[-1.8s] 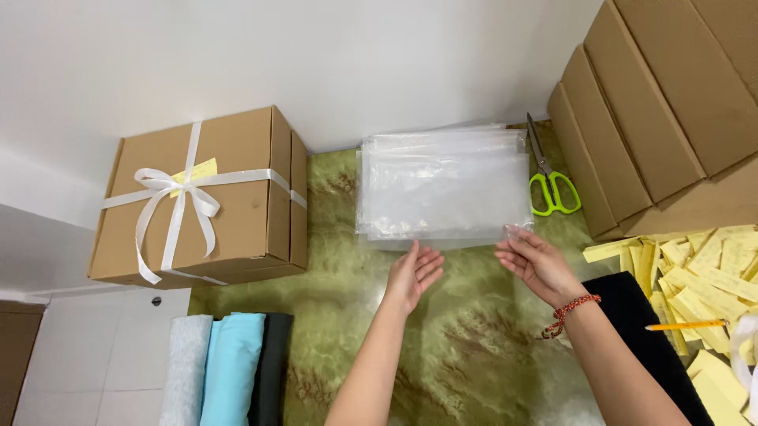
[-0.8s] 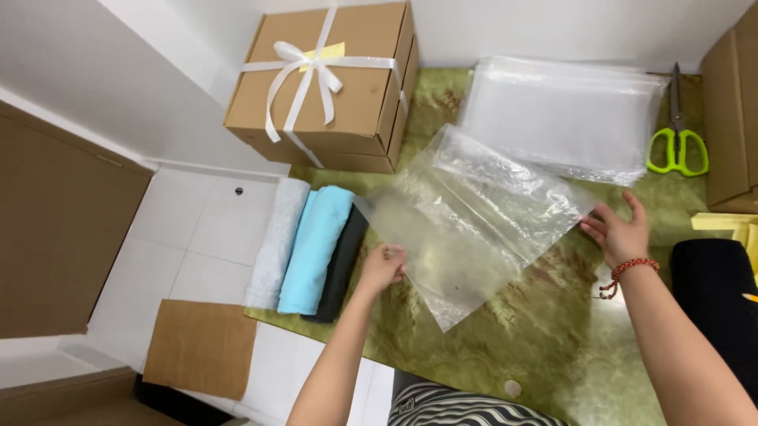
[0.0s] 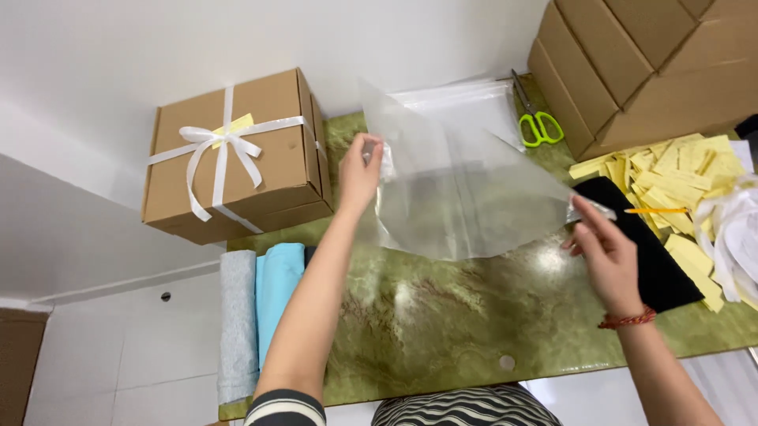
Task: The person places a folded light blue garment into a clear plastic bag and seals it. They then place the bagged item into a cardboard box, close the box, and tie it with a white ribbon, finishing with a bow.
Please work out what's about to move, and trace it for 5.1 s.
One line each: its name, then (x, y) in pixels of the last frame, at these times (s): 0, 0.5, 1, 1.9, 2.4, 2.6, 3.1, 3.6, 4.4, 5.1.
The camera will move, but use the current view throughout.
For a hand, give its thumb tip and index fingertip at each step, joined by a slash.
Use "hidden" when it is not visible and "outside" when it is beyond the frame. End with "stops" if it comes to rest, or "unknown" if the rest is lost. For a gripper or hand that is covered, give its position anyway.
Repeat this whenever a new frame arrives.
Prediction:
clear plastic zip bag: (462, 189) (439, 208) (449, 210) (441, 211) (435, 219) (432, 219) (430, 219) (420, 227) (431, 222) (441, 220)
left hand: (382, 148)/(381, 145) (399, 249)/(387, 225) (424, 266)/(412, 249) (413, 267)/(399, 244) (430, 306)/(422, 301) (429, 307)/(428, 314) (416, 305)/(417, 314) (369, 292)/(370, 305) (457, 314)/(444, 293) (448, 277)/(444, 277)
right hand: (579, 229)/(579, 199) (419, 298)/(432, 263) (465, 287)/(469, 268) (478, 297)/(479, 285) (444, 314)/(447, 322) (437, 311)/(438, 318) (424, 307)/(423, 322) (531, 276)/(523, 287) (547, 263)/(538, 276) (471, 274)/(471, 276)

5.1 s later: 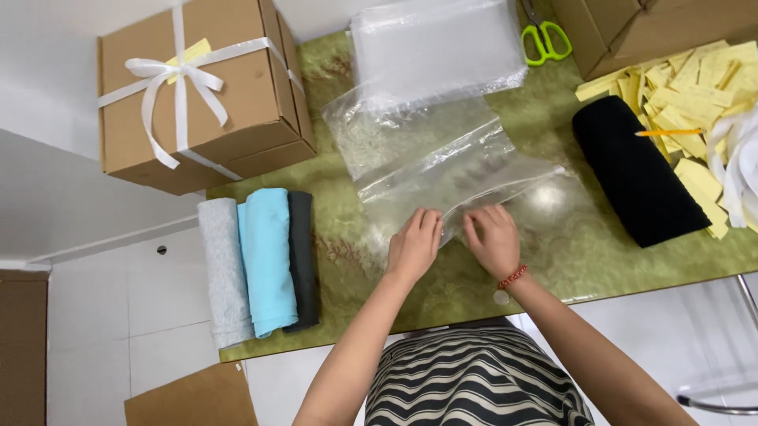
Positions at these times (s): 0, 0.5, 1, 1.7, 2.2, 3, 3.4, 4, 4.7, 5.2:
clear plastic zip bag: (432, 160) (426, 168) (418, 161) (432, 163) (433, 144) (426, 157) (426, 157) (426, 157) (431, 150) (438, 147)
rolled light blue garment: (270, 260) (270, 260) (270, 260) (270, 260) (270, 260) (266, 250) (306, 227) (455, 238) (567, 216) (544, 250)
left hand: (441, 222)/(436, 222) (416, 204)/(413, 206) (422, 212)/(417, 211) (449, 217)/(444, 218) (434, 216)/(427, 201) (279, 250)/(244, 224) (309, 222)/(278, 202) (467, 242)/(442, 200) (442, 233)/(458, 207) (451, 206)/(457, 201)
right hand: (466, 218)/(465, 220) (447, 217)/(456, 200) (414, 202)/(414, 169) (414, 167)/(413, 113) (442, 222)/(443, 180) (472, 233)/(474, 238) (356, 243)/(354, 218) (515, 194)/(457, 206) (540, 204)/(562, 180) (529, 252)/(514, 216)

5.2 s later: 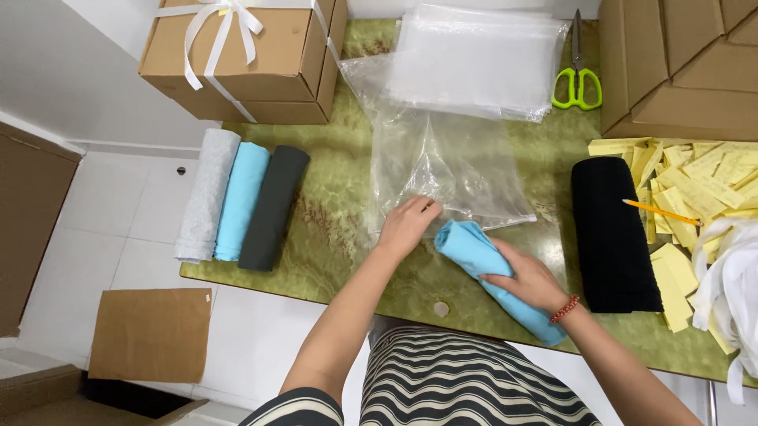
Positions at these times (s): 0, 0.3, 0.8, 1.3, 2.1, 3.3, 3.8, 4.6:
clear plastic zip bag: (441, 154) (447, 154) (472, 153) (478, 141) (471, 154) (490, 189) (480, 189) (472, 189)
rolled light blue garment: (497, 280) (494, 258) (497, 191) (480, 180) (471, 154) (490, 195) (479, 177) (457, 138)
left hand: (430, 211)/(438, 209) (442, 217)/(460, 203) (443, 211)/(479, 207) (409, 218)/(393, 185) (411, 217)/(387, 191) (421, 259)/(410, 246) (424, 263)/(414, 248) (414, 237)/(402, 231)
right hand: (483, 278)/(484, 241) (472, 232)/(492, 216) (512, 167)/(510, 182) (494, 153)/(475, 189) (500, 192)/(507, 192) (480, 241)/(481, 189) (463, 210)/(465, 189) (486, 188)/(498, 154)

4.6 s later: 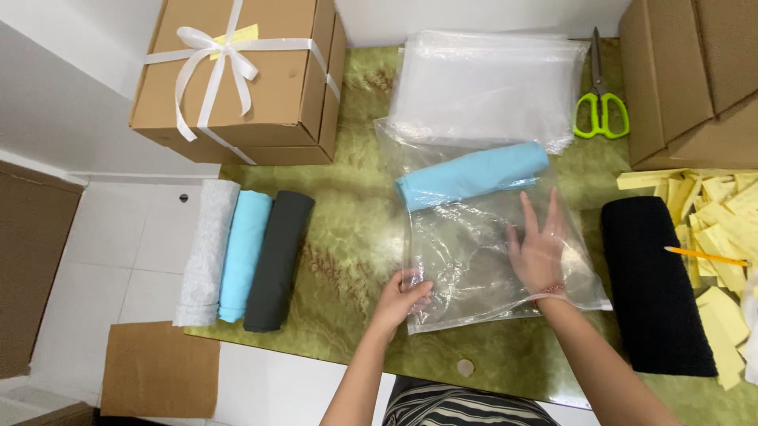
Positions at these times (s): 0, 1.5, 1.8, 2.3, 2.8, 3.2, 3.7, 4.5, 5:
clear plastic zip bag: (491, 225) (509, 249) (510, 243) (519, 248) (503, 249) (499, 243) (506, 255) (488, 245) (490, 235)
rolled light blue garment: (473, 176) (490, 160) (492, 145) (492, 142) (494, 151) stops
left hand: (431, 284)/(417, 272) (439, 297)/(438, 282) (438, 298)/(439, 279) (433, 302)/(430, 283) (417, 262)/(420, 266) (413, 260)/(416, 261) (415, 250)/(412, 250) (421, 200)/(406, 175) (464, 186)/(457, 152)
right hand: (508, 227)/(520, 192) (468, 205)/(470, 171) (473, 193)/(472, 158) (505, 189)/(513, 156) (502, 266)/(523, 238) (518, 391)/(504, 371) (541, 221)/(547, 190) (506, 189)/(518, 162) (507, 194)/(518, 164)

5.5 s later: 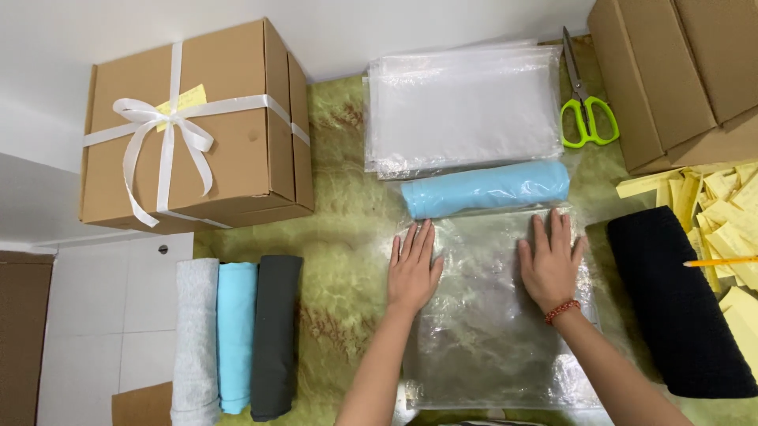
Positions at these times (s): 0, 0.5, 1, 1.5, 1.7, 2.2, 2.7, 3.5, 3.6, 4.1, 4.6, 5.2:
clear plastic zip bag: (495, 284) (491, 287) (495, 284) (498, 287) (495, 285) (506, 306) (516, 318) (516, 322) (517, 321) (511, 297) (508, 281) (501, 288)
left hand: (441, 258)/(432, 227) (438, 266)/(422, 236) (468, 299)/(461, 269) (441, 341)/(431, 313) (463, 341)/(458, 313) (595, 391)/(597, 362) (598, 371)/(591, 353) (612, 362)/(600, 362) (611, 361)/(600, 360) (570, 374)/(559, 374) (425, 386)/(417, 380) (398, 326)/(397, 320)
right hand: (521, 242)/(534, 216) (487, 255)/(488, 226) (472, 320)/(467, 285) (593, 345)/(591, 325) (597, 359)/(591, 346) (641, 380)/(617, 358) (613, 365)/(602, 358) (611, 343)/(601, 345) (610, 339)/(598, 342) (625, 311)/(616, 309) (634, 283)/(627, 282) (606, 288)/(600, 276)

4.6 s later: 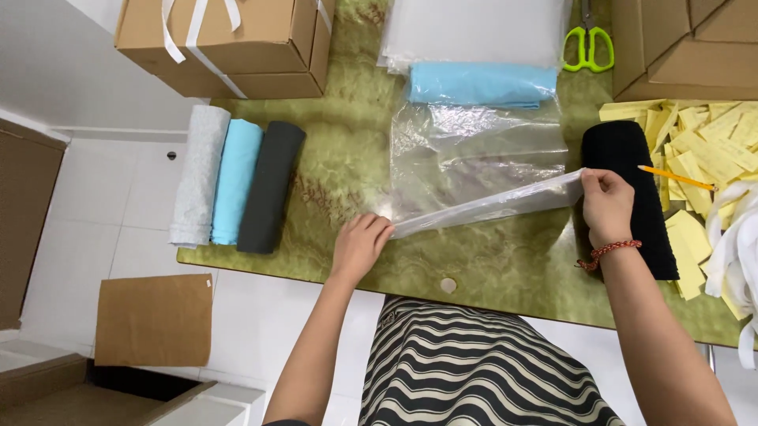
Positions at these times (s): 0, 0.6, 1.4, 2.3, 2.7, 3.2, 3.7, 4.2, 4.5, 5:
clear plastic zip bag: (480, 154) (473, 168) (469, 171) (473, 174) (473, 160) (481, 73) (474, 129) (457, 169) (456, 173) (464, 168)
rolled light blue garment: (482, 85) (482, 85) (482, 85) (482, 85) (482, 85) (474, 84) (476, 99) (462, 131) stops
left hand: (391, 229)/(386, 228) (378, 192)/(378, 191) (391, 164)/(381, 158) (391, 166)/(385, 170) (383, 140)/(383, 148) (385, 39)/(391, 52) (381, 142)/(382, 158) (377, 207)/(368, 210) (374, 202)/(360, 197) (397, 126)/(392, 133)
right hand: (588, 175)/(582, 177) (562, 172)/(560, 168) (548, 172)/(554, 176) (557, 167)/(552, 174) (570, 150)/(561, 163) (613, 55)/(601, 69) (575, 162)/(570, 176) (528, 220)/(536, 221) (541, 184)/(552, 180) (532, 124)/(541, 135)

